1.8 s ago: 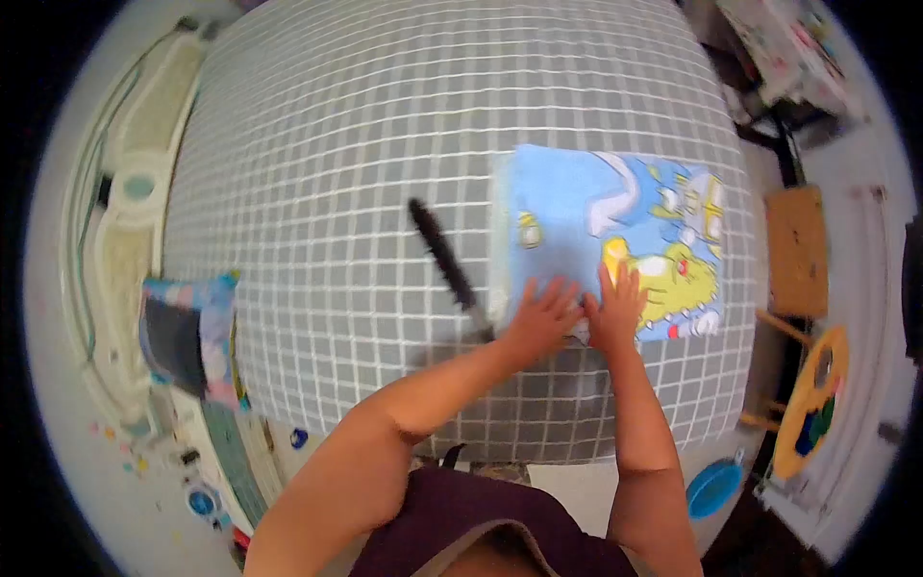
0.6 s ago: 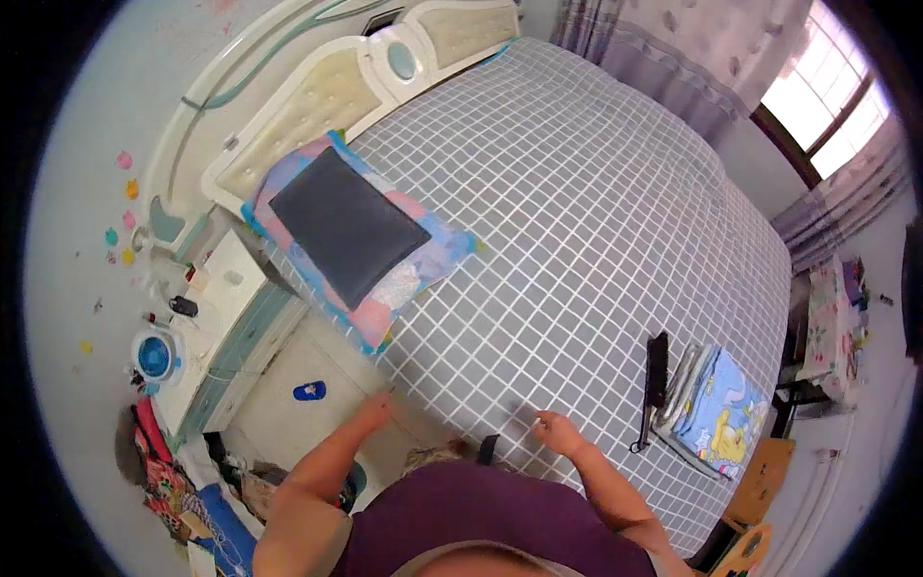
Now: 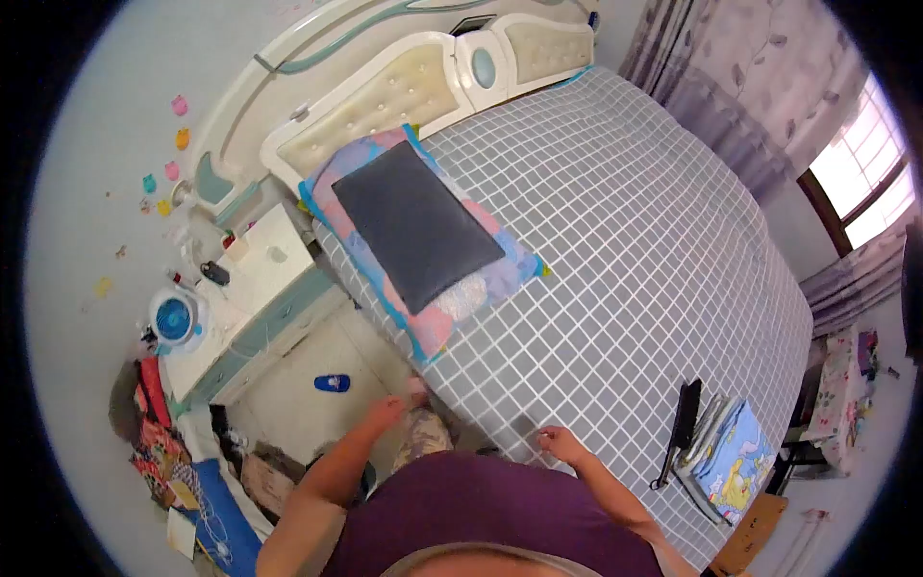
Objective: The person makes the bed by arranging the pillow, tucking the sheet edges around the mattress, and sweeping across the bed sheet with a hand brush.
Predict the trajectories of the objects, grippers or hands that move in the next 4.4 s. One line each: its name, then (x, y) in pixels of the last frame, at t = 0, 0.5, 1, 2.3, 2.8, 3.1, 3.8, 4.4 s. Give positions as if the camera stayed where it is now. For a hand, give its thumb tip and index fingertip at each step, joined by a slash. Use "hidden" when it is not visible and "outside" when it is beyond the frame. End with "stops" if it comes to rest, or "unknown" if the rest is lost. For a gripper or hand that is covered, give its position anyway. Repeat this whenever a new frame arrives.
dark gray pillow: (415, 225) (415, 225) (409, 212) (509, 270) (444, 158) (444, 158) hidden hidden
pink and blue floral pillow: (424, 239) (424, 239) (411, 237) (510, 325) (515, 332) stops
left hand: (401, 408)/(401, 403) (346, 234)/(347, 237) (333, 200)/(343, 207) (414, 274)/(411, 280) (363, 79)/(360, 63) (363, 80)/(360, 75) stops
right hand: (538, 439)/(539, 434) (477, 293)/(480, 300) (498, 276)/(494, 288) (595, 361)/(599, 361) (447, 178)/(445, 187) (434, 77)/(435, 83) (463, 20)/(469, 30) (466, 14)/(468, 20)

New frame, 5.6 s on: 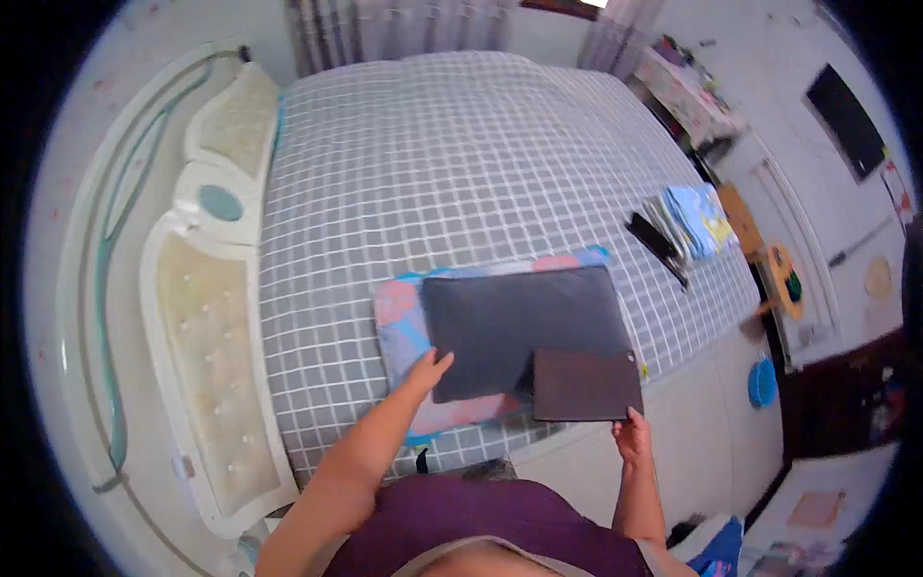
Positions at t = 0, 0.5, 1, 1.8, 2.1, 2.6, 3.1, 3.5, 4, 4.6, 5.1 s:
dark hand brush: (658, 247) (658, 247) (658, 247) (658, 247) (658, 247) (658, 247) (658, 247) (658, 247) (653, 247) (655, 260) (633, 305)
dark gray pillow: (522, 329) (561, 297) (520, 352) (511, 323) stops
flat dark brown tablet: (586, 385) (559, 408) hidden hidden hidden hidden hidden hidden hidden hidden hidden
left hand: (451, 358)/(435, 347) (526, 265)/(520, 264) (448, 363)/(439, 358) (513, 332)/(508, 304) (518, 324)/(512, 301) (510, 325)/(505, 302) (506, 327)/(504, 303) (538, 308)/(526, 292) unknown
right hand: (631, 407)/(626, 409) (610, 414)/(605, 420) (598, 374)/(584, 372) (588, 328)/(601, 308) (570, 316)/(581, 296) unknown

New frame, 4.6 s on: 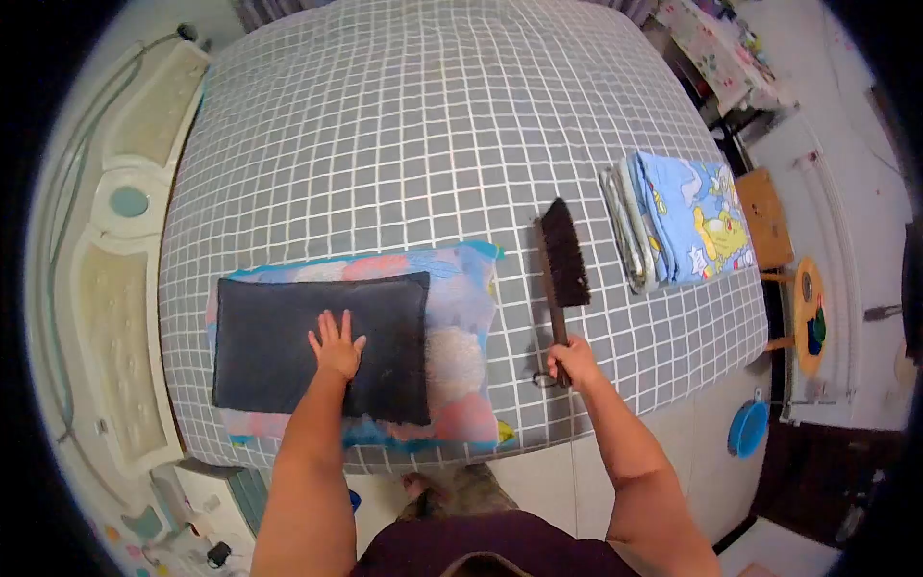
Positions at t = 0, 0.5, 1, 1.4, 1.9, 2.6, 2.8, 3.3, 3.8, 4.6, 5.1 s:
dark hand brush: (561, 284) (357, 412) (250, 529) (252, 560) outside outside outside outside outside (315, 564) (318, 562)
left hand: (361, 339)/(345, 313) (312, 494)/(301, 477) outside outside outside unknown
right hand: (550, 351)/(554, 348) (421, 500)/(429, 490) outside/(325, 576) outside outside outside outside outside outside outside outside/(322, 571)

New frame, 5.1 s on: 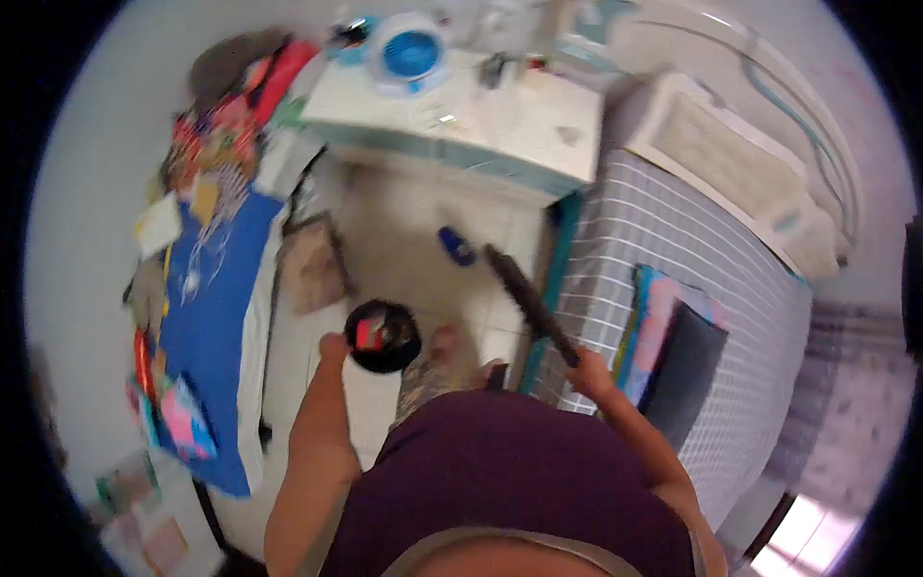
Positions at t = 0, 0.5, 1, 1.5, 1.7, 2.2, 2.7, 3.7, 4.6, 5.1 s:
dark hand brush: (534, 309) (598, 324) (719, 298) (710, 283) (649, 230) (719, 247) (730, 260) (699, 233) (753, 328) (767, 334)
left hand: (350, 347)/(341, 344) (414, 248)/(414, 249) (593, 232)/(589, 227) (590, 202)/(583, 201) (614, 181)/(609, 180) (629, 162)/(617, 164) (639, 151)/(621, 159) (680, 233)/(683, 230) (724, 256)/(731, 250) (719, 255)/(727, 250)
right hand: (569, 372)/(574, 362) (599, 385)/(603, 384) (706, 328)/(706, 333) (681, 295)/(682, 296) (670, 271)/(668, 271) (698, 274)/(698, 275) (704, 269)/(701, 274) (702, 273)/(705, 275) (743, 336)/(737, 340) (751, 329)/(750, 331)

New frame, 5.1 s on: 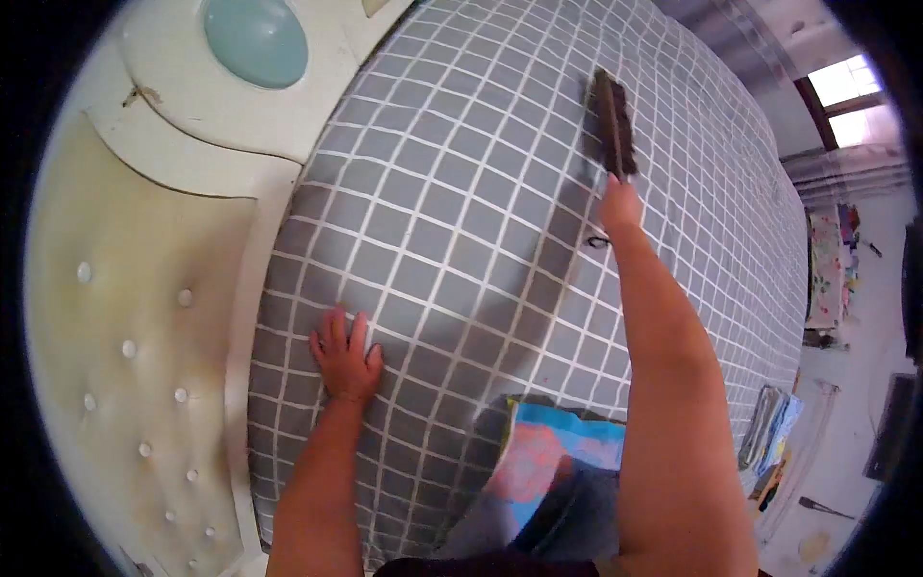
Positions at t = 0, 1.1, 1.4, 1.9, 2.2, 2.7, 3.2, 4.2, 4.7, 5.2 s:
dark hand brush: (614, 140) (681, 257) (607, 298) (732, 526) (730, 536) (712, 511) (599, 467) (689, 556) (633, 573) (659, 562)
dark gray pillow: (588, 516) (588, 516) (588, 516) (588, 516) (605, 543) outside (552, 556) (595, 561) (577, 548) (558, 553)
pink and blue floral pillow: (562, 488) (562, 488) (562, 488) (562, 488) (574, 499) (546, 536) (537, 516) (573, 532) (560, 524) (535, 531)
left hand: (373, 346)/(358, 313) (375, 350)/(361, 318) (374, 349)/(362, 317) (470, 464)/(462, 442) (519, 550)/(517, 537) outside outside outside/(588, 556) (573, 546)/(554, 523) outside/(502, 570)
right hand: (586, 196)/(587, 192) (666, 306)/(663, 311) (633, 387)/(631, 400) (696, 544)/(692, 551) (686, 566)/(681, 572) (673, 552)/(668, 553) (616, 505)/(620, 495) (652, 571)/(655, 566) (608, 574)/(604, 567) (621, 573)/(615, 563)

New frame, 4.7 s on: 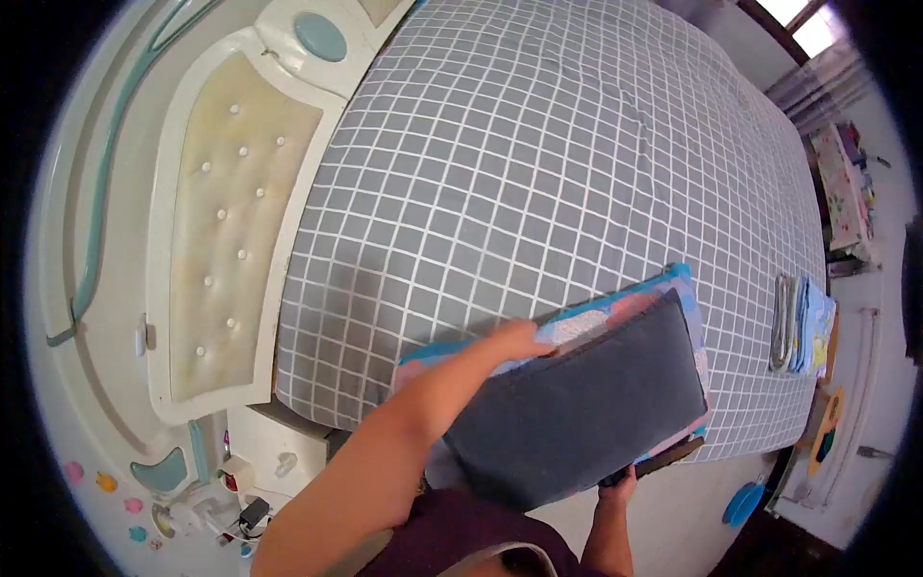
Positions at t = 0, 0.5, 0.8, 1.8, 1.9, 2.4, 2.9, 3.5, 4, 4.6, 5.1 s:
dark hand brush: (658, 462) (661, 384) (597, 161) (569, 276) (561, 292) (561, 291) (542, 261) (558, 283) (435, 410) (667, 487) (625, 344)
dark gray pillow: (580, 407) (527, 337) (417, 189) (382, 140) (383, 139) (381, 131) (381, 140) stops
pink and blue floral pillow: (562, 387) (505, 323) (412, 201) (376, 185) (376, 185) (376, 185) (398, 191) (396, 198) (406, 174) stops
left hand: (551, 352)/(533, 335) (444, 285)/(443, 282) (303, 147)/(306, 150) (332, 228)/(332, 229) (337, 198)/(338, 206) (322, 174)/(327, 182) (297, 215)/(301, 236) (381, 276)/(400, 277) (370, 371)/(358, 335) (425, 369)/(431, 349) (513, 299)/(512, 273)
right hand: (628, 461)/(622, 452) (616, 399)/(609, 389) (548, 199)/(548, 194) (562, 323)/(556, 334) (552, 336)/(547, 347) (547, 340)/(544, 354) (537, 312)/(536, 326) (557, 331)/(561, 344) (470, 461)/(482, 456) (632, 491)/(635, 488) (605, 407)/(612, 384)

